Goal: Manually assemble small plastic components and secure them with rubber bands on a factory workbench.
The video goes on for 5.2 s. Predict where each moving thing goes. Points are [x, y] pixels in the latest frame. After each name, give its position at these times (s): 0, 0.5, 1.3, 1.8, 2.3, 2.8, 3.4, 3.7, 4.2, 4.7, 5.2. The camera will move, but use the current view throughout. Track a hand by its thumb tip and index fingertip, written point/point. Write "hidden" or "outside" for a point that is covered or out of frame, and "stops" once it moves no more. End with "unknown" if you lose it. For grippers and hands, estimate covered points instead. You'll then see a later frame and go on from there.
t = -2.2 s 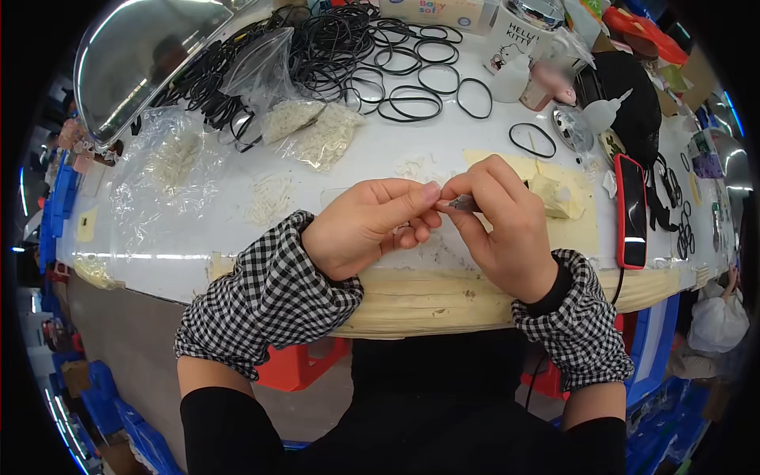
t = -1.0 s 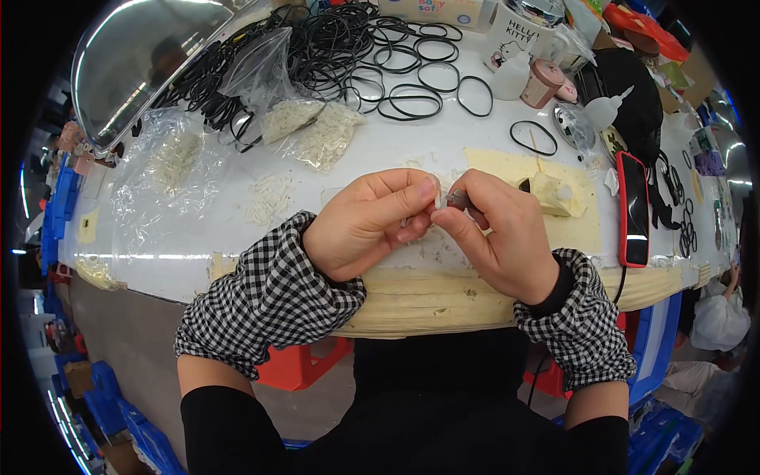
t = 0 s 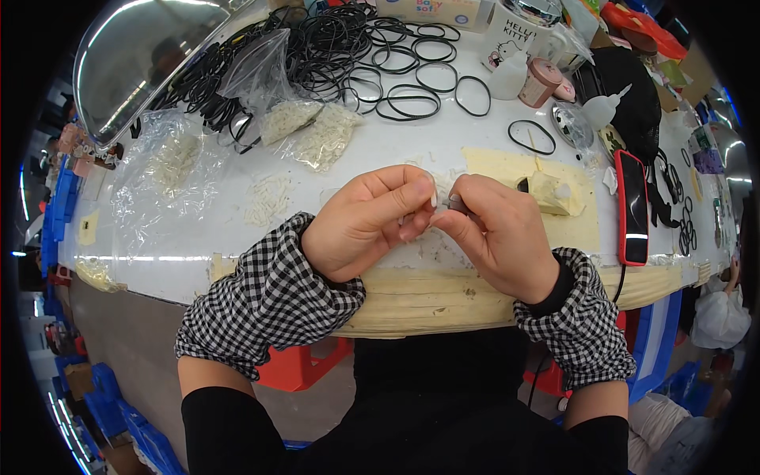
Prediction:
small metal blade: [457, 203] [436, 217] [471, 200] [458, 193] [458, 193] [496, 180] [468, 207] [479, 212] [464, 189] [457, 196] [455, 201]
handful of small white plastic pieces: [401, 220] [380, 189] [399, 220] [396, 213] [393, 205] [390, 198] [405, 228] hidden hidden hidden hidden
small white plastic piece: [435, 199] [395, 171] hidden hidden hidden hidden hidden hidden hidden hidden hidden
small white plastic piece: hidden hidden [435, 191] [436, 195] [437, 195] [408, 192] hidden hidden hidden hidden hidden
left hand: [417, 175]/[431, 198] [390, 157]/[402, 155] [423, 178]/[435, 199] [421, 179]/[431, 195] [422, 181]/[432, 196] [399, 165]/[407, 177] [428, 191]/[447, 201] [425, 190]/[433, 203] [420, 174]/[427, 194] [422, 178]/[432, 193] [422, 181]/[436, 195]
right hand: [433, 224]/[461, 213] [438, 228]/[449, 214] [446, 206]/[455, 191] [437, 206]/[462, 200] [437, 206]/[462, 201] [488, 188]/[502, 182] [462, 209]/[460, 195] [464, 212]/[454, 196] [438, 214]/[462, 198] [437, 210]/[468, 205] [439, 213]/[468, 209]

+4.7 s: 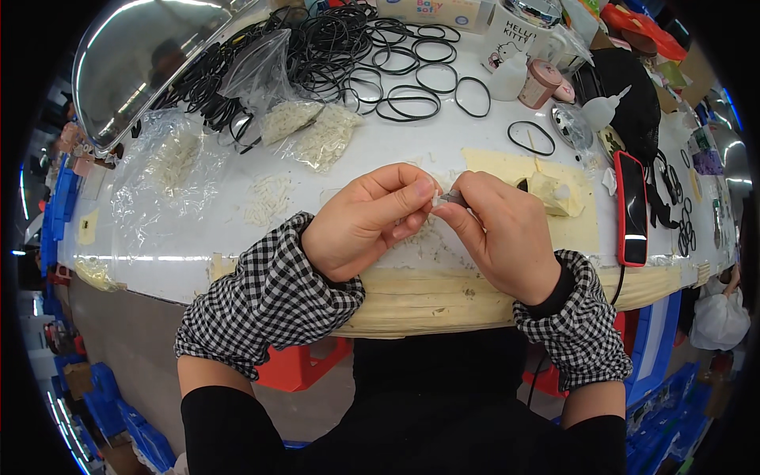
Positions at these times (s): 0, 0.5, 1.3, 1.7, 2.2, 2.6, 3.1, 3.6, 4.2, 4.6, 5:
small metal blade: [455, 197] [453, 202] [471, 194] [479, 200] [504, 211] [494, 225] [459, 199] [452, 206] [452, 209] [474, 195] [458, 200]
handful of small white plastic pieces: hidden hidden [383, 194] hidden hidden hidden hidden [401, 227] [401, 227] [387, 201] [388, 203]
small white plastic piece: hidden hidden hidden [444, 193] [444, 200] [441, 200] [429, 202] [434, 206] [434, 207] hidden hidden
left hand: [420, 179]/[430, 194] [420, 182]/[434, 196] [392, 162]/[407, 166] [426, 192]/[443, 202] [424, 191]/[441, 205] [424, 179]/[433, 204] [419, 174]/[428, 204] [422, 180]/[432, 207] [422, 177]/[430, 208] [398, 158]/[413, 173] [398, 160]/[416, 177]
right hand: [435, 212]/[466, 206] [437, 214]/[466, 210] [475, 208]/[487, 199] [456, 203]/[463, 188] [449, 217]/[460, 200] [461, 212]/[458, 200] [431, 219]/[456, 202] [426, 222]/[461, 212] [429, 225]/[463, 214] [471, 203]/[479, 192] [455, 211]/[465, 195]

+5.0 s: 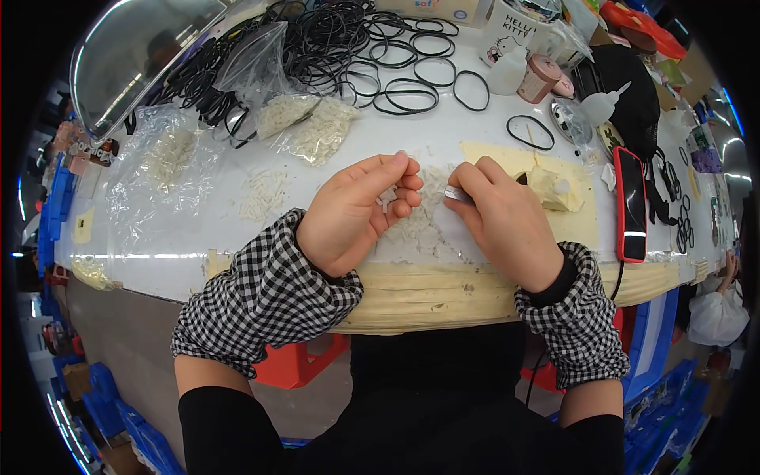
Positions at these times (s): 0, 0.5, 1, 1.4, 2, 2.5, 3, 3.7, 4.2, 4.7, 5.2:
small metal blade: [457, 194] [468, 187] [491, 226] [459, 186] [452, 198] [495, 171] [459, 190] [449, 177] [412, 184] [486, 199] [453, 202]
handful of small white plastic pieces: [386, 197] [397, 215] [405, 224] [400, 216] [393, 204] [387, 195] [382, 189] [351, 165] [348, 159] [354, 164] [373, 182]
small white plastic piece: hidden [442, 180] [444, 201] [435, 196] [436, 200] [417, 175] hidden hidden hidden hidden hidden
left hand: [397, 153]/[415, 171] [420, 178]/[434, 193] [433, 187]/[443, 207] [421, 173]/[431, 201] [421, 180]/[432, 202] [403, 154]/[414, 169] [398, 153]/[410, 159] [358, 126]/[371, 127] [354, 121]/[368, 122] [363, 124]/[376, 126] [392, 143]/[409, 151]
right hand: [454, 205]/[464, 188] [459, 192]/[460, 178] [445, 216]/[462, 203] [430, 213]/[459, 199] [430, 218]/[459, 208] [470, 174]/[484, 169] [471, 200]/[474, 189] [471, 182]/[466, 146] [434, 186]/[416, 144] [468, 205]/[475, 197] [441, 206]/[449, 196]

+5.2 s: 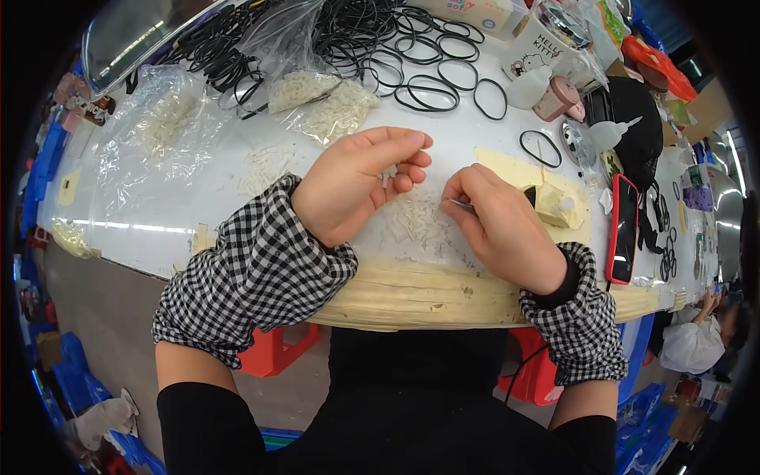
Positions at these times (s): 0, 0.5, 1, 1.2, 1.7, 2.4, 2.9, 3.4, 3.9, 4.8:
small metal blade: [463, 204] [504, 192] [487, 180] [481, 184] [469, 201] [465, 204] [475, 193] [484, 181] [495, 207] [466, 197]
handful of small white plastic pieces: [388, 173] hidden hidden hidden hidden hidden [392, 172] [401, 196] hidden hidden
small white plastic piece: hidden [457, 178] [445, 171] [453, 177] [452, 202] [450, 205] hidden hidden hidden hidden
small white plastic piece: hidden hidden hidden hidden hidden hidden hidden [453, 178] [454, 190] [450, 198]
left hand: [415, 136]/[428, 148] [441, 177]/[455, 197] [436, 158]/[441, 175] [439, 159]/[442, 182] [447, 180]/[447, 197] [451, 181]/[447, 200] [399, 140]/[416, 151] [428, 157]/[443, 179] [444, 175]/[460, 195] [442, 176]/[444, 190]
right hand: [451, 206]/[459, 198] [460, 193]/[469, 186] [478, 187]/[482, 190] [469, 191]/[481, 193] [442, 219]/[476, 211] [444, 221]/[476, 218] [462, 208]/[476, 194] [461, 186]/[476, 172] [467, 204]/[468, 185] [439, 210]/[476, 204]

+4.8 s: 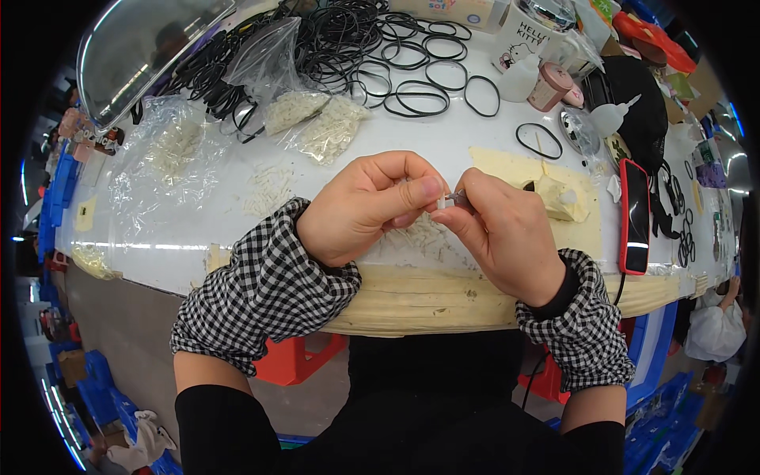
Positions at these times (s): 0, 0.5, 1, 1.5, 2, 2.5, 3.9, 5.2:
small metal blade: [460, 201] [457, 203] [455, 206] [453, 211] [479, 185] [466, 189] [457, 202] [468, 185]
handful of small white plastic pieces: hidden [402, 184] [400, 182] [381, 178] [393, 207] hidden hidden hidden
left hand: [431, 182]/[435, 196] [431, 182]/[435, 197] [433, 181]/[432, 199] [389, 137]/[399, 153] [424, 173]/[430, 188] [425, 172]/[433, 190] [430, 179]/[432, 197] [434, 182]/[438, 195]
right hand: [432, 216]/[471, 206] [432, 219]/[471, 213] [431, 222]/[469, 214] [449, 231]/[460, 217] [453, 192]/[468, 186] [442, 207]/[468, 206] [435, 216]/[469, 213] [457, 195]/[466, 185]

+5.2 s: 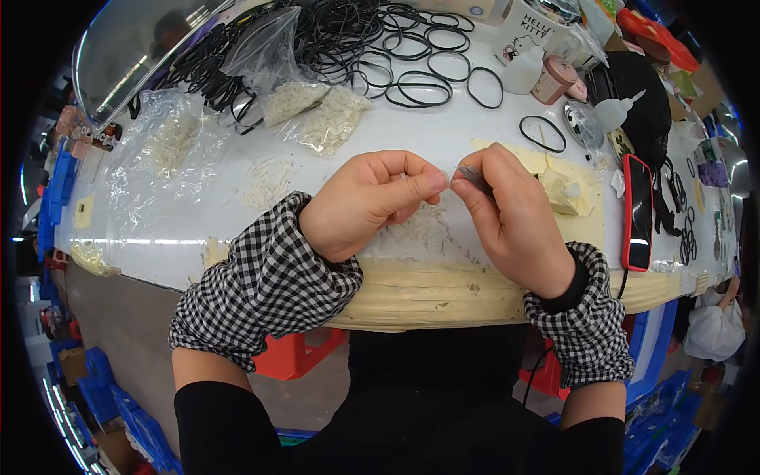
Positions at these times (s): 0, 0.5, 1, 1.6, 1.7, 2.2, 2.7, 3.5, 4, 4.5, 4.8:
small metal blade: [473, 177] [493, 181] [500, 181] [465, 187] [465, 187] [463, 193] [468, 190] [484, 180] [487, 190] [468, 183] [459, 190]
left hand: [438, 174]/[441, 188] [436, 175]/[452, 186] [436, 165]/[446, 177] [434, 177]/[444, 188] [434, 177]/[444, 188] [434, 180]/[445, 189] [423, 164]/[430, 181] [429, 165]/[451, 178] [438, 167]/[436, 191] [432, 158]/[437, 190] [434, 164]/[443, 191]
right hand: [461, 187]/[470, 177] [461, 180]/[464, 170] [457, 189]/[462, 167] [439, 204]/[472, 195] [439, 204]/[472, 196] [440, 207]/[471, 201] [442, 207]/[473, 200] [457, 191]/[467, 180] [454, 193]/[465, 183] [433, 211]/[465, 195] [433, 211]/[466, 201]

